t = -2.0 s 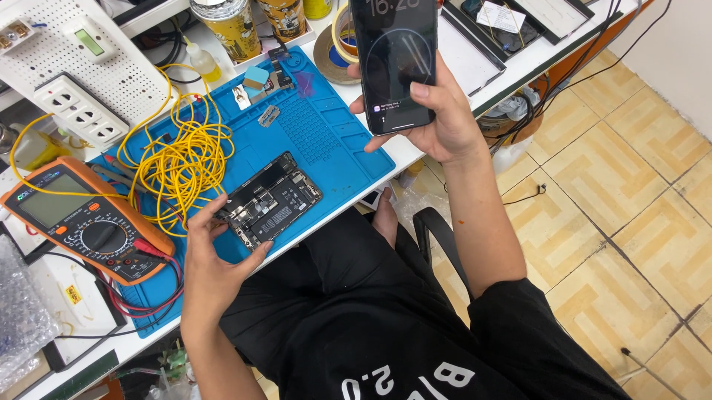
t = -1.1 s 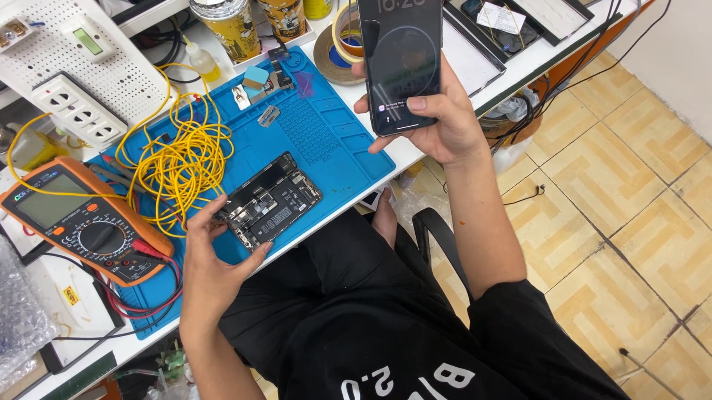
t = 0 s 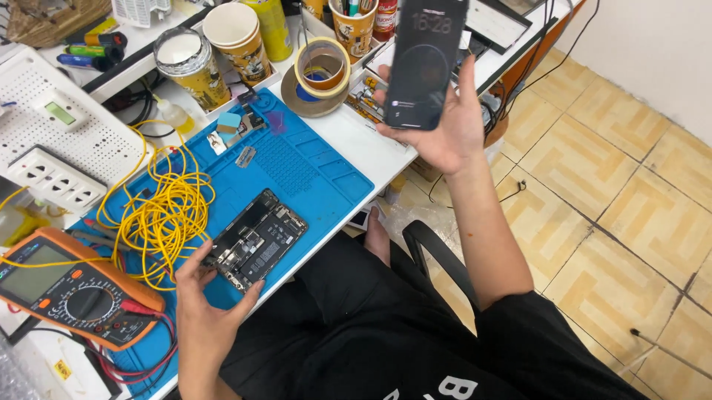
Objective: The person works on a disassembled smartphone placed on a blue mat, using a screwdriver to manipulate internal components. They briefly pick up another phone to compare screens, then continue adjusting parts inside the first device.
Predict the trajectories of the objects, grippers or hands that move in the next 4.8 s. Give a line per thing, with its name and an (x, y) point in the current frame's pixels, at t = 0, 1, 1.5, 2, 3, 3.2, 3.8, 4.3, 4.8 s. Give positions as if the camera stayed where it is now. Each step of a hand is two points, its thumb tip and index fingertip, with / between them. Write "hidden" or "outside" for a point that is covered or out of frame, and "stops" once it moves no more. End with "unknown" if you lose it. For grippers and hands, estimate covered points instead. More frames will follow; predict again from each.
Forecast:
black smartphone: (424, 61) (425, 58) hidden hidden (407, 74) stops
disassembled smartphone with hinged screen: (259, 244) (265, 244) (245, 244) (234, 248) (227, 255) (231, 249) (231, 250) (232, 253) (236, 248)
left hand: (258, 284)/(206, 242) (263, 280)/(217, 240) (256, 275)/(212, 237) (251, 276)/(204, 242) (252, 279)/(203, 238) (245, 278)/(207, 239) (244, 279)/(205, 241) (249, 279)/(206, 241) (250, 278)/(208, 238)
right hand: (472, 58)/(399, 53) (428, 50)/(435, 51) unknown

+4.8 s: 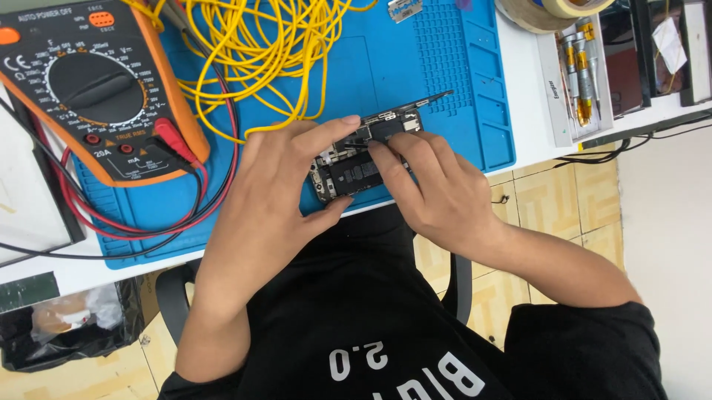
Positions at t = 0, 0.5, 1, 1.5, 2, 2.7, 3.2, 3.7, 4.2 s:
disassembled smartphone with hinged screen: (368, 157) (381, 155) (386, 157) (369, 149) (366, 153) (363, 153) (363, 153) (376, 150) (385, 157)
small metal connector bracket: (357, 142) (398, 83) (434, 31) (435, 16) stops
right hand: (398, 152)/(379, 141) (546, 107)/(549, 100) (456, 20)/(463, 3) (377, 202)/(374, 194) (360, 197)/(365, 187) (359, 196)/(361, 185) (344, 218)/(356, 192) (428, 320)/(418, 316) outside

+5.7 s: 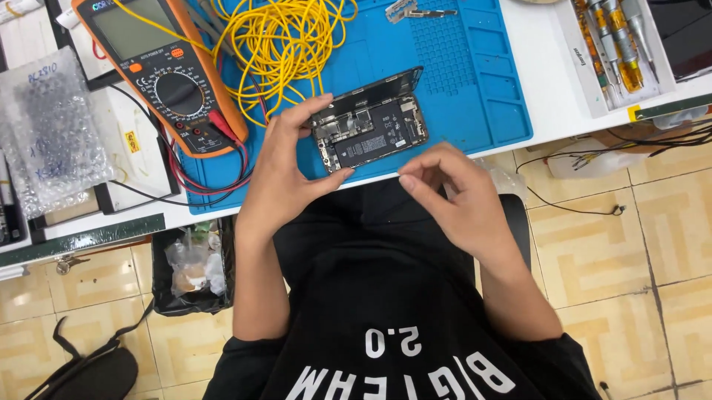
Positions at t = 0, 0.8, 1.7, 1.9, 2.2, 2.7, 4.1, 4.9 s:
disassembled smartphone with hinged screen: (370, 133) (362, 134) (361, 135) (359, 135) (354, 136) (351, 139) (350, 134) (349, 129)
right hand: (405, 181)/(403, 171) (370, 128)/(370, 126) (383, 123)/(380, 116) (383, 122)/(386, 117) (394, 116)/(389, 126) (392, 115)/(377, 110) (386, 132)/(377, 126) (384, 133)/(375, 126)

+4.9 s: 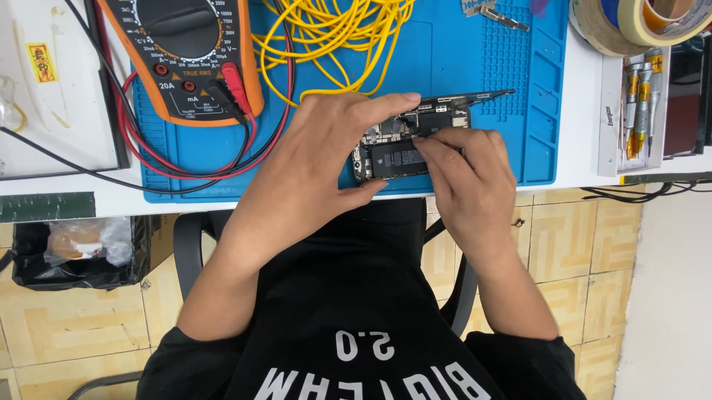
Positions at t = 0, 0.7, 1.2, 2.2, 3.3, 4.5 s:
right hand: (427, 148)/(421, 138) (425, 145)/(428, 146) (423, 103)/(432, 143) (414, 119)/(438, 156) (403, 128)/(429, 158) (422, 111)/(430, 144)

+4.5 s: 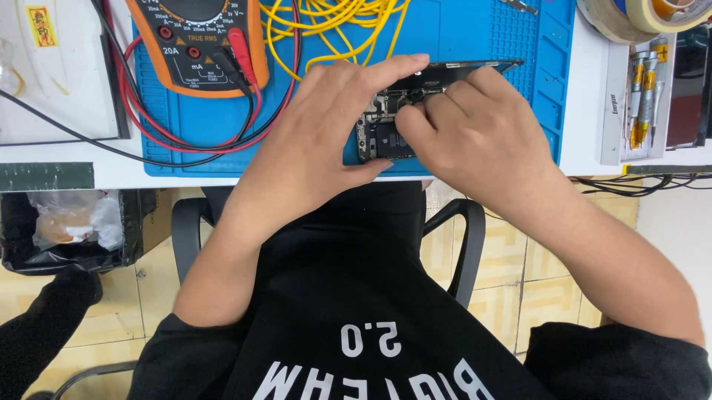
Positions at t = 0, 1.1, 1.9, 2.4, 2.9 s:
disassembled smartphone with hinged screen: (421, 124) (442, 107) (421, 107) stops
left hand: (397, 160)/(417, 65) (392, 150)/(419, 95) (387, 163)/(418, 73) (395, 149)/(424, 65) (389, 157)/(429, 68)
right hand: (430, 87)/(437, 122) (414, 141)/(421, 140) (415, 111)/(413, 117) (407, 108)/(420, 89) (413, 121)/(419, 109)

